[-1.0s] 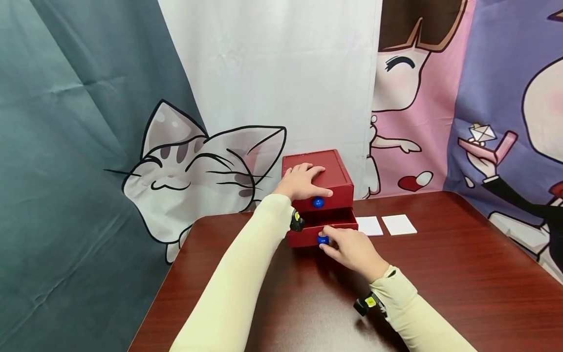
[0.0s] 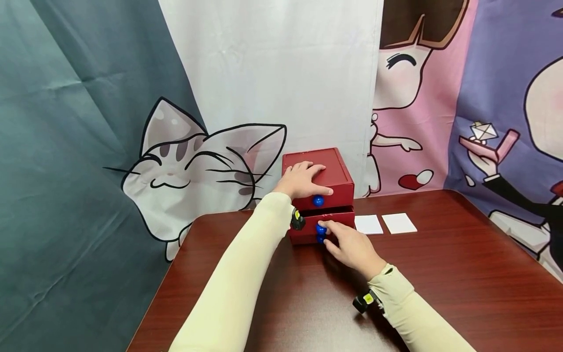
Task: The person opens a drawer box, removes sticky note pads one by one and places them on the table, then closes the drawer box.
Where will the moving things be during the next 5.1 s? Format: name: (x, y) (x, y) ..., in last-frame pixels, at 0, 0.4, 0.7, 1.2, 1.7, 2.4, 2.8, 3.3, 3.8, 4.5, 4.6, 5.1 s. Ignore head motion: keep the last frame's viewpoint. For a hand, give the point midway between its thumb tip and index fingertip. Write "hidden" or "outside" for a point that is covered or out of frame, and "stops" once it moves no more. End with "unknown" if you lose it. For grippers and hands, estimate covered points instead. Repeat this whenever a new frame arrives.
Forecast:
red drawer with blue knob: (318, 241) (318, 241) (318, 241) (318, 241) (318, 241) (318, 241) (320, 236) (321, 236) (322, 238) (321, 247) (322, 248) (322, 253)
right hand: (322, 233) (320, 231) (320, 230) (319, 229) (318, 229) (318, 227) (322, 235) (317, 239) (319, 240) (320, 252) (320, 253) (322, 258)

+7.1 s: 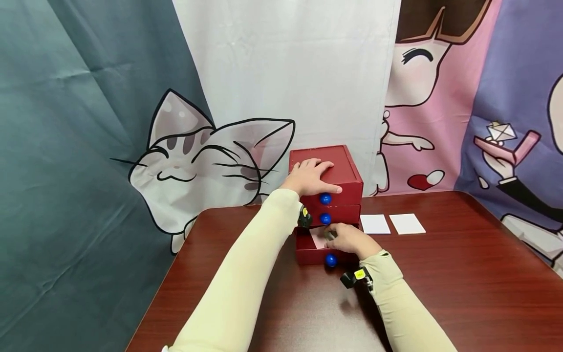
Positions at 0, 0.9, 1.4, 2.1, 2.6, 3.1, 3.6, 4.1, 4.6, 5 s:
pale green sticky note pad: (330, 234) (330, 237) (332, 236) (335, 239) (337, 242) (339, 240) (344, 235) stops
right hand: (325, 242) (323, 245) (324, 246) (331, 243) (335, 242) (336, 233) (341, 225) (343, 222) stops

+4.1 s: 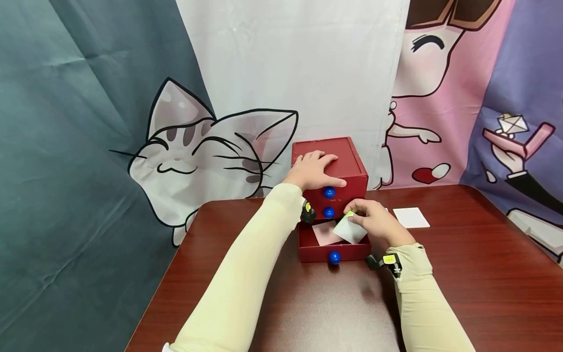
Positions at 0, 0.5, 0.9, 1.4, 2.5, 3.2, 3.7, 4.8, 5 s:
pale green sticky note pad: (350, 229) (353, 227) (348, 225) (355, 228) (365, 228) (385, 222) (394, 228) (396, 248) (396, 248)
right hand: (348, 217) (351, 215) (349, 215) (349, 216) (356, 212) (376, 203) (388, 207) (392, 236) (393, 237)

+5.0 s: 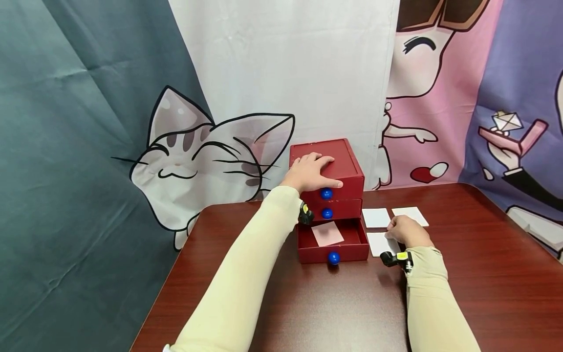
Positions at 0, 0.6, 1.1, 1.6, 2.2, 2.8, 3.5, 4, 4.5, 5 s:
right hand: (391, 237) (374, 221) (355, 227) (348, 228) (341, 231) (333, 237) (331, 243) stops

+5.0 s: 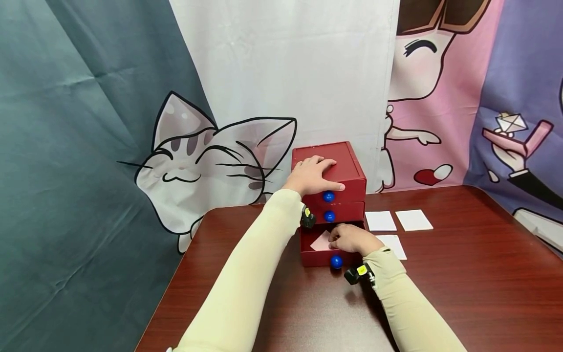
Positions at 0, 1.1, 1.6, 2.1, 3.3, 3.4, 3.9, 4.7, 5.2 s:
pink sticky note pad: (323, 242) (317, 244) (313, 244) (312, 246) (310, 248) (311, 247) (313, 246) (317, 246) (321, 244)
right hand: (329, 247) (321, 242) (316, 246) (316, 249) (313, 248) (314, 249) (317, 249) (320, 244) (326, 242)

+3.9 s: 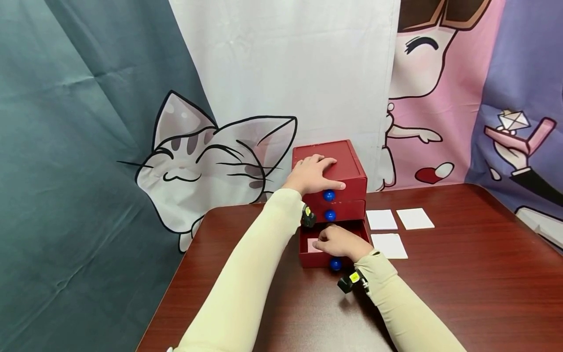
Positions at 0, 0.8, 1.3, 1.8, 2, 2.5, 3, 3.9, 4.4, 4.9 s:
pink sticky note pad: (314, 245) (318, 245) (322, 243) (323, 241) (324, 239) (326, 235) (329, 234) (334, 229) stops
right hand: (317, 248) (321, 243) (327, 241) (327, 235) (327, 234) (330, 227) (333, 224) (338, 220) stops

